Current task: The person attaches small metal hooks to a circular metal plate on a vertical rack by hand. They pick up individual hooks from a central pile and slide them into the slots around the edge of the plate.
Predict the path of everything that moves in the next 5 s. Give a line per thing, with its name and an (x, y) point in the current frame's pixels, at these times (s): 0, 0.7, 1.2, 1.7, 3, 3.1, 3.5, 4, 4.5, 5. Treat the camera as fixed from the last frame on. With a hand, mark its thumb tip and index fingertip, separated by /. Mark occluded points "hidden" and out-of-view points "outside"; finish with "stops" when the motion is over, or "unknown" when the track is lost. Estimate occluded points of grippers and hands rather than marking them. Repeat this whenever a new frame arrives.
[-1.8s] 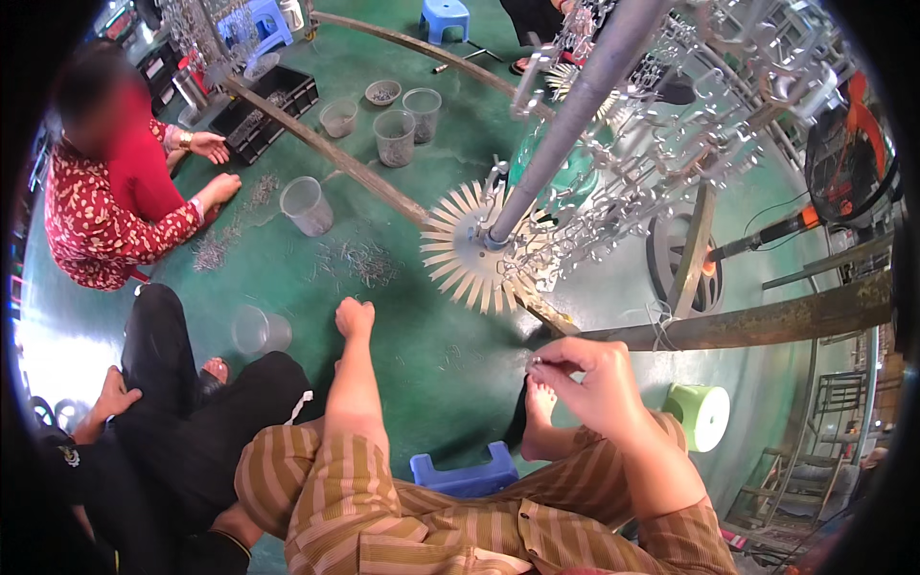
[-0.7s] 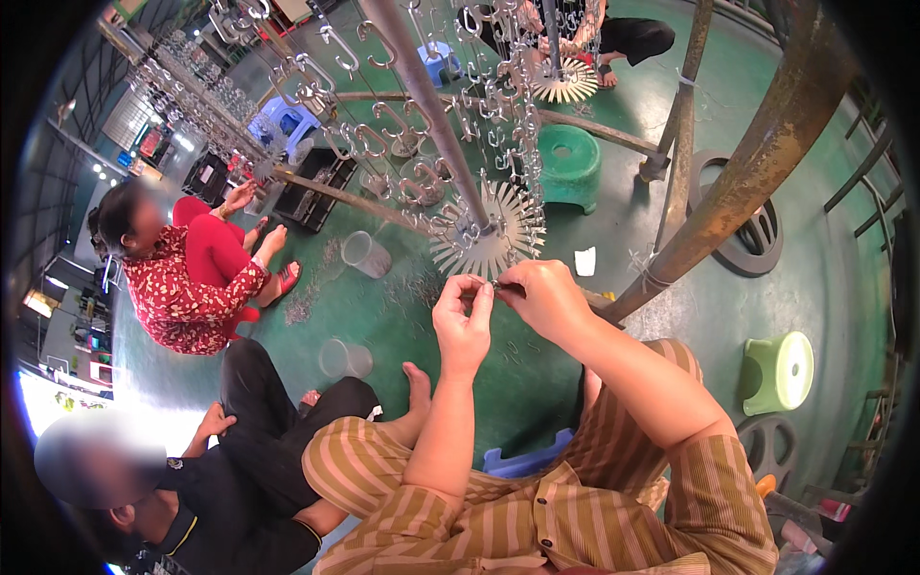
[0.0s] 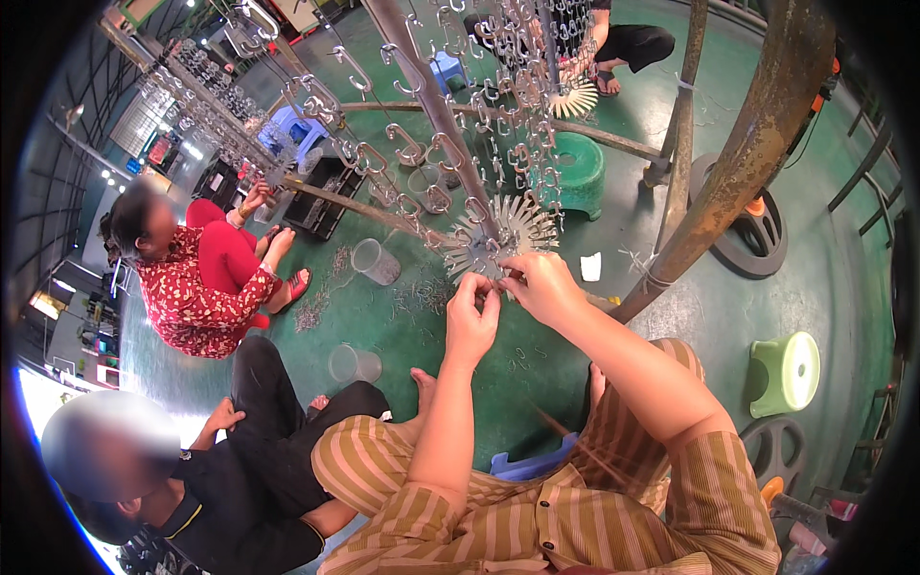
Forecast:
bunch of small metal hooks: (502, 279) (500, 283) (513, 280) (510, 282) (480, 248) (482, 250) (487, 271) (484, 270) (486, 258) (486, 259)
small metal hook: (493, 285) (493, 287) (472, 287) (415, 224) hidden hidden hidden hidden hidden hidden
small metal hook: hidden hidden hidden hidden hidden hidden (489, 286) (486, 282) (375, 193) (350, 188)
left hand: (494, 291)/(490, 291) (493, 293)/(489, 290) (468, 292)/(464, 287) (416, 232)/(407, 224) (435, 265)/(440, 255) (458, 281)/(465, 273) (483, 288)/(490, 284) (483, 291)/(490, 283) (367, 203)/(366, 191) (352, 199)/(345, 189)
right hand: (506, 280)/(503, 264) (508, 282)/(508, 280) (514, 284)/(516, 280) (512, 287)/(514, 280) (480, 254)/(481, 250) (482, 256)/(483, 253) (487, 263)/(487, 261) (485, 266)/(485, 262) (488, 263)/(488, 256) (491, 265)/(491, 257)

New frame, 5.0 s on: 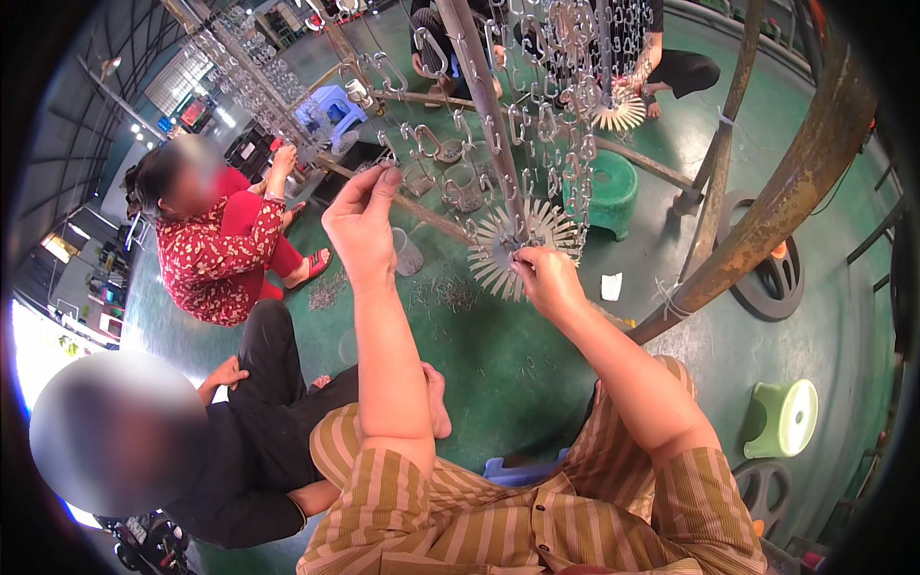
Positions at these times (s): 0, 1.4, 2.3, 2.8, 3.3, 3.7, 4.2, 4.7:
bunch of small metal hooks: (513, 259) (506, 262) (507, 264) (508, 265) (507, 267) (508, 272) (509, 274) (485, 296)
left hand: (393, 175)/(387, 165) (489, 271)/(486, 264) (451, 255)/(448, 241) (468, 258)/(466, 249) (471, 257)/(464, 247) (469, 256)/(463, 247) (474, 258)/(472, 250) (466, 286)/(466, 280)
right hand: (517, 265)/(518, 257) (512, 265)/(512, 263) (511, 269)/(512, 263) (513, 271)/(514, 267) (511, 275)/(513, 266) (511, 277)/(514, 272) (512, 280)/(518, 275) (493, 303)/(498, 289)

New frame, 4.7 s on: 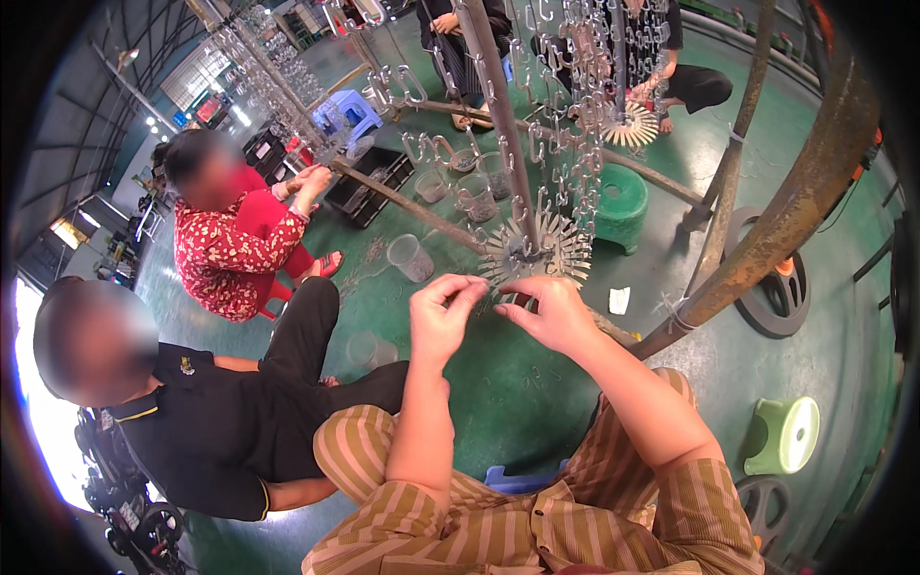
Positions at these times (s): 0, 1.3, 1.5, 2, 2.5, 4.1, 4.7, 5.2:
bunch of small metal hooks: (497, 299) (529, 283) (527, 285) (534, 278) (535, 279) (628, 239) (597, 267) (597, 253)
small metal hook: (489, 287) (357, 48) (337, 51) hidden hidden hidden hidden hidden
left hand: (479, 288)/(480, 283) (357, 55)/(343, 58) (329, 58)/(323, 60) (409, 244)/(407, 243) (468, 260)/(463, 257) (444, 266)/(442, 251) (471, 288)/(472, 271) (474, 299)/(473, 279)
right hand: (505, 306)/(510, 294) (530, 287)/(534, 289) (531, 288)/(535, 290) (536, 280)/(540, 284) (535, 284)/(539, 284) (621, 238)/(618, 244) (592, 264)/(587, 266) (596, 252)/(588, 254)

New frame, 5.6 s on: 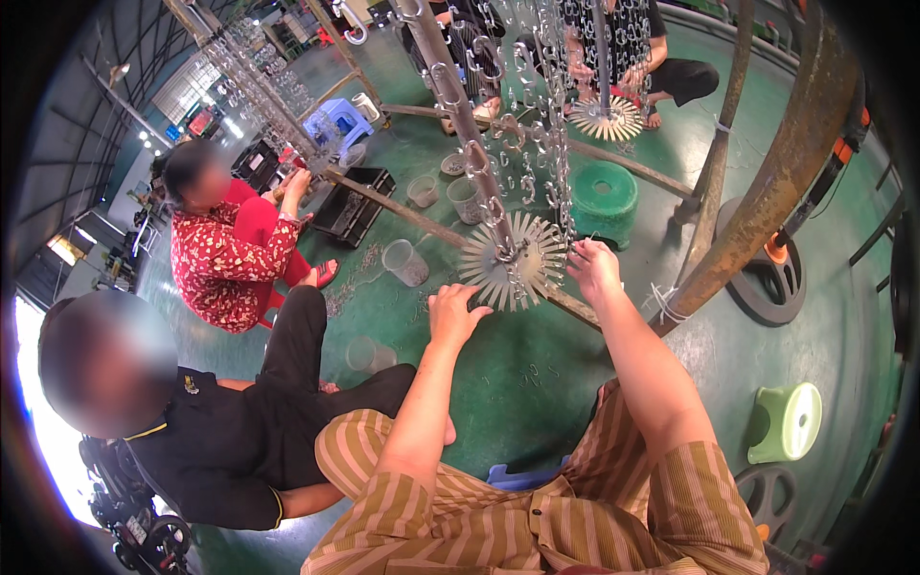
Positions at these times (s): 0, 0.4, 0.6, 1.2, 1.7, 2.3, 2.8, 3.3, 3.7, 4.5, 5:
left hand: (488, 311)/(476, 290) (510, 311)/(489, 298) (516, 308)/(494, 298) (539, 296)/(515, 289) (547, 293)/(524, 288) (551, 290)/(531, 290) (541, 289)/(526, 288) (476, 82)/(471, 74) outside outside (478, 17)/(484, 12)
right hand: (587, 238)/(582, 240) (591, 241)/(585, 243) (588, 243)/(582, 245) (581, 248)/(575, 250) (577, 251)/(574, 252) (575, 253)/(569, 256) stops

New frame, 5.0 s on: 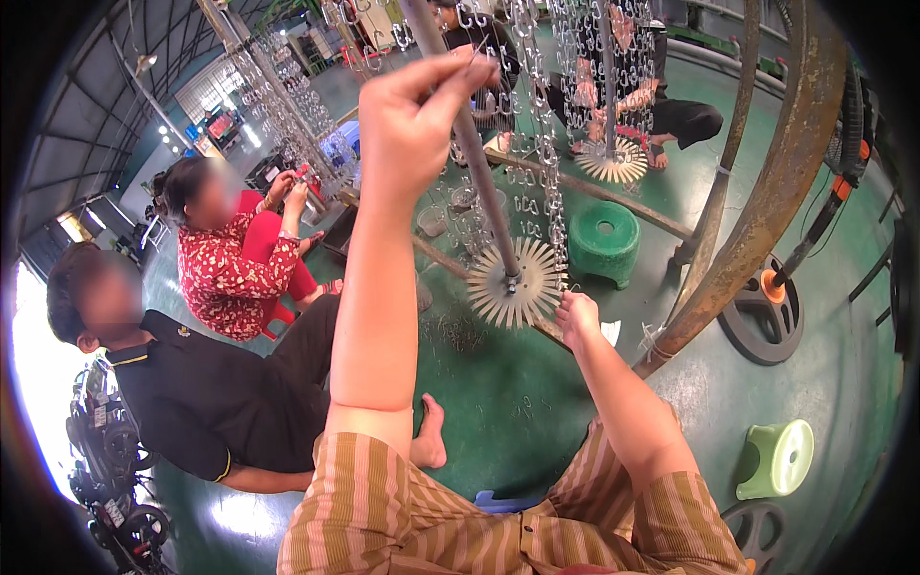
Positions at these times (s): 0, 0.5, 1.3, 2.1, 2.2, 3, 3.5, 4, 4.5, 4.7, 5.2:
bunch of small metal hooks: (569, 292) (566, 292) (571, 296) (585, 300) (588, 299) (600, 283) (613, 278) (604, 280) (607, 275) (610, 273) (611, 269)
small metal hook: hidden hidden hidden hidden hidden hidden hidden (542, 300) (514, 275) (489, 249) (508, 225)
left hand: (473, 74)/(481, 67) (414, 247)/(420, 246) (442, 263)/(445, 263) (448, 251)/(453, 250) (451, 246)/(456, 244) (464, 274)/(468, 272) (516, 295)/(521, 286) (529, 309)/(535, 301) (504, 285)/(510, 280) (486, 258)/(488, 254) (507, 227)/(503, 224)
right hand: (563, 290)/(559, 292) (565, 291)/(562, 294) (569, 293)/(565, 296) (587, 295)/(584, 297) (590, 295)/(587, 298) (602, 279)/(598, 281) (614, 274)/(611, 275) (609, 273)/(607, 272) (609, 274)/(607, 273) (613, 272)/(611, 272) (615, 269)/(614, 268)

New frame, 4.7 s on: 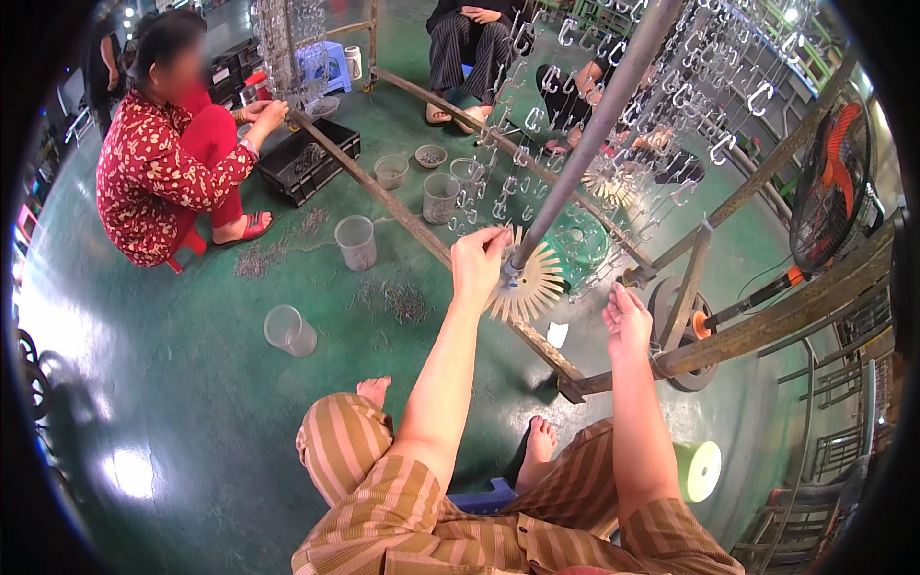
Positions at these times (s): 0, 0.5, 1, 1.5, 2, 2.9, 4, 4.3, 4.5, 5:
small metal hook: (512, 229) (523, 207) (516, 204) (493, 218) (532, 213) hidden hidden hidden hidden hidden
left hand: (507, 237)/(507, 233) (522, 209)/(516, 205) (514, 204)/(508, 203) (490, 223)/(486, 215) (524, 222)/(522, 209) unknown

